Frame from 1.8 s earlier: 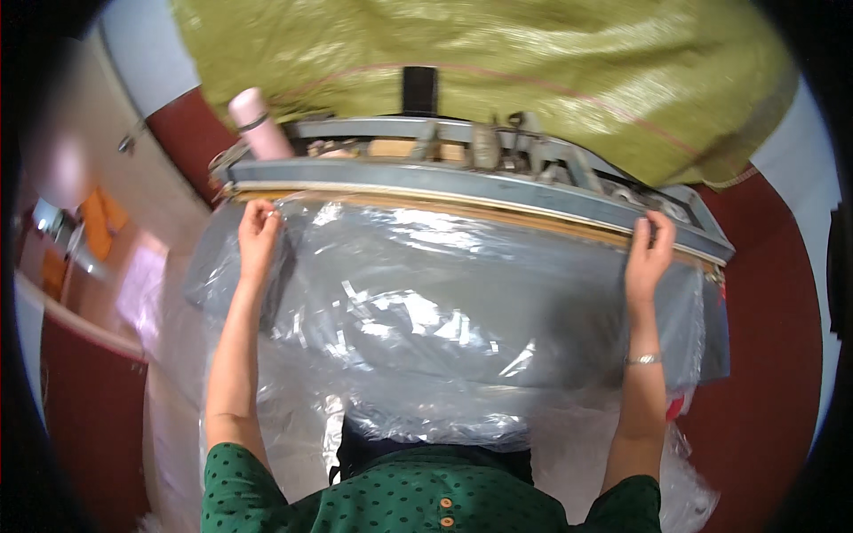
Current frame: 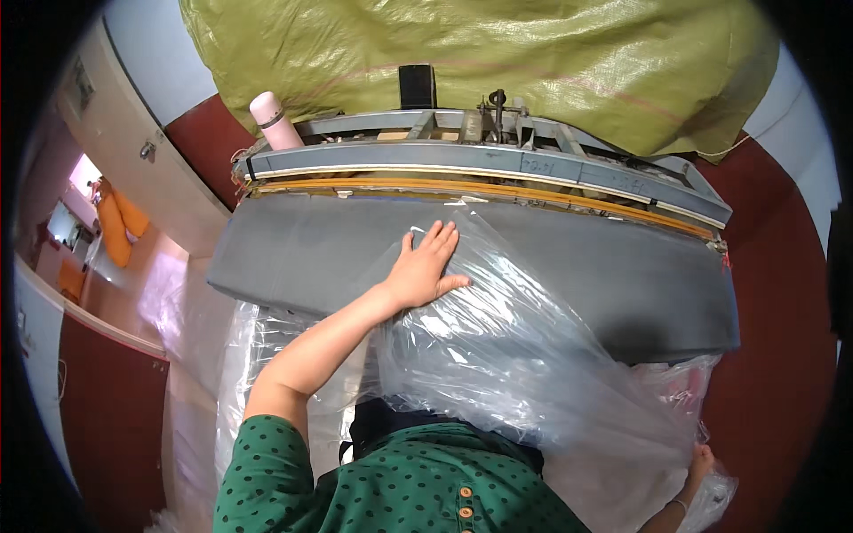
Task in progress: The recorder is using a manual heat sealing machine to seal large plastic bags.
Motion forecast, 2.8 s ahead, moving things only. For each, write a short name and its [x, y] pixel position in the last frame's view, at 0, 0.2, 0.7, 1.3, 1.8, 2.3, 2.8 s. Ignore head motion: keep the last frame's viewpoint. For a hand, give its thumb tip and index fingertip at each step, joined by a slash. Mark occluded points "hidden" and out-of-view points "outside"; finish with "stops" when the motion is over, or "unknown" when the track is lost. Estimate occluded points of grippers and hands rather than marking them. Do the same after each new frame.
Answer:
large clear plastic bag: [513, 353] [515, 352] [520, 340] [489, 292] [487, 305] [452, 317] [412, 335]
left hand: [466, 287]/[454, 235] [472, 240]/[458, 209] [438, 195]/[436, 196] [305, 181]/[303, 188] [285, 205]/[288, 208] [336, 230]/[333, 230] [417, 295]/[413, 288]
right hand: [697, 444]/[697, 455] [693, 445]/[692, 457] [740, 384]/[737, 387] [680, 224]/[683, 230] [695, 228]/[694, 230] [691, 378]/[696, 383] [387, 265]/[381, 207]

